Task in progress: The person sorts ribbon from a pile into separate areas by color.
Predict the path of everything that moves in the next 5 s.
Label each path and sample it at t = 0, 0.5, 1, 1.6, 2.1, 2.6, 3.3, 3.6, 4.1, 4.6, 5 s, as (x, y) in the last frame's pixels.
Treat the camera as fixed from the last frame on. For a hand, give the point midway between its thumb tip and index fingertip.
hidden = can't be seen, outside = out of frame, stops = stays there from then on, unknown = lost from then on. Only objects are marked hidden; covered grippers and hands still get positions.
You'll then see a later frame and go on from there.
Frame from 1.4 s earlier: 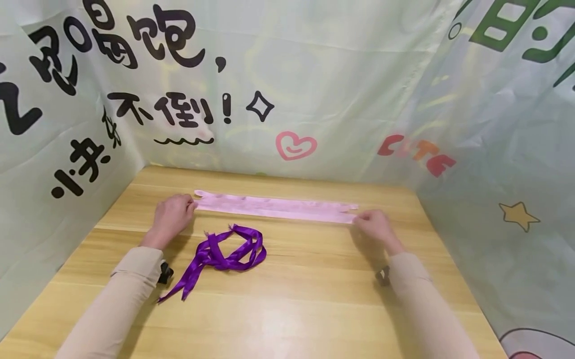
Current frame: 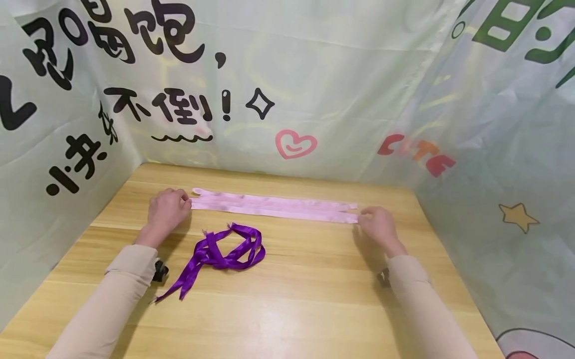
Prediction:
short purple satin ribbon: (233, 253) (233, 253) (243, 234) (261, 256) (268, 250) (268, 234) (269, 225) (274, 220) (278, 216) (296, 238) (296, 239)
long purple satin ribbon: (261, 256) (261, 256) (261, 259) (262, 289) stops
left hand: (191, 203) (227, 219) (261, 253) (267, 266) (270, 256) (266, 243) (244, 231) (237, 227) (219, 219) (224, 223) (256, 250)
right hand: (365, 217) (320, 221) (273, 240) (274, 269) (273, 249) (279, 237) (305, 225) (316, 221) (334, 219) (343, 221) (338, 223)

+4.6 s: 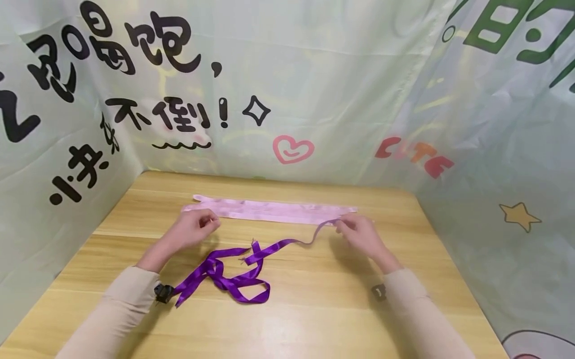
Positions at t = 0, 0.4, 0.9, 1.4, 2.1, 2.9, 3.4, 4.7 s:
short purple satin ribbon: (295, 241) (295, 242) (291, 239) (286, 237) (290, 239) (276, 218) (273, 228) (274, 249)
left hand: (223, 227) (254, 254) (245, 249) (242, 236) (247, 251) (219, 219) (216, 224) (214, 249)
right hand: (341, 224) (336, 226) (339, 225) (339, 224) (338, 224) (342, 227) (341, 238) (343, 257)

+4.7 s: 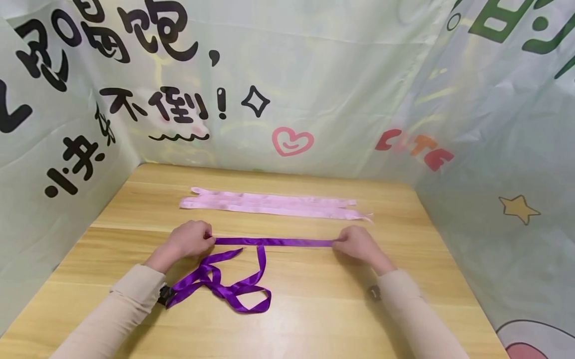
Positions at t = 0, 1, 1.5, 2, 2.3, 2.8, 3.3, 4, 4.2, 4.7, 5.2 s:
purple satin ribbon: (235, 288) (249, 285) (255, 285) (261, 273) (263, 260) (266, 244) (266, 266) (272, 242) (273, 241) (276, 244) (274, 251)
left hand: (214, 242) (257, 280) (259, 291) (257, 279) (246, 263) (227, 246) (238, 272) (214, 242) (213, 243) (207, 244) (206, 250)
right hand: (343, 250) (270, 271) (269, 286) (284, 275) (300, 265) (324, 249) (331, 257) (349, 250) (354, 249) (364, 250) (360, 254)

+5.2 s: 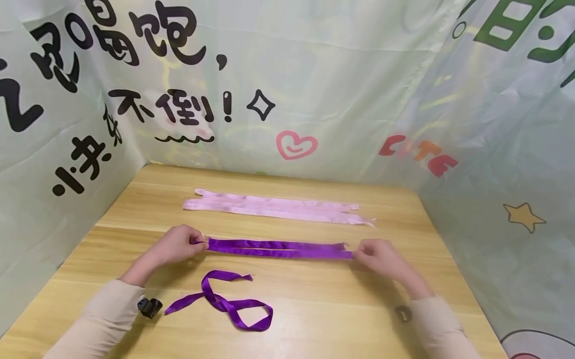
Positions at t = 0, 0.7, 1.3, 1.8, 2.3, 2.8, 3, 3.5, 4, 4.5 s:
long purple satin ribbon: (269, 320) (269, 320) (269, 320) (269, 320) (263, 320) (267, 294) (272, 286) (278, 299) (279, 295) (275, 262)
left hand: (208, 251) (207, 248) (217, 245) (249, 327) (248, 332) (251, 289) (246, 278) (255, 277) (262, 282) (234, 272)
right hand: (363, 259) (358, 256) (329, 253) (280, 312) (267, 327) (277, 301) (283, 290) (273, 277) (279, 280) (311, 263)

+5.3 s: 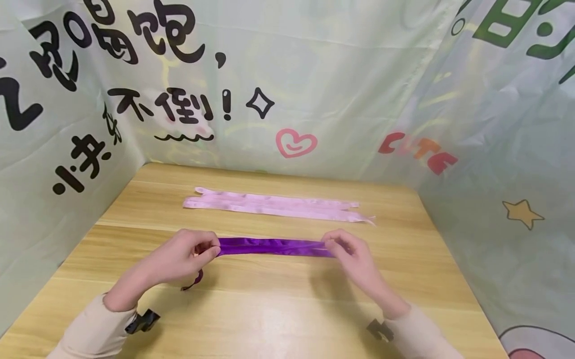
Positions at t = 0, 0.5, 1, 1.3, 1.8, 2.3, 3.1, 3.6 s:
left hand: (221, 257) (213, 247) (209, 244) (207, 244) (206, 244) (206, 242) (201, 248) (196, 252)
right hand: (329, 245) (335, 247) (347, 243) (345, 248) (350, 249) (359, 254) (367, 264) (374, 266)

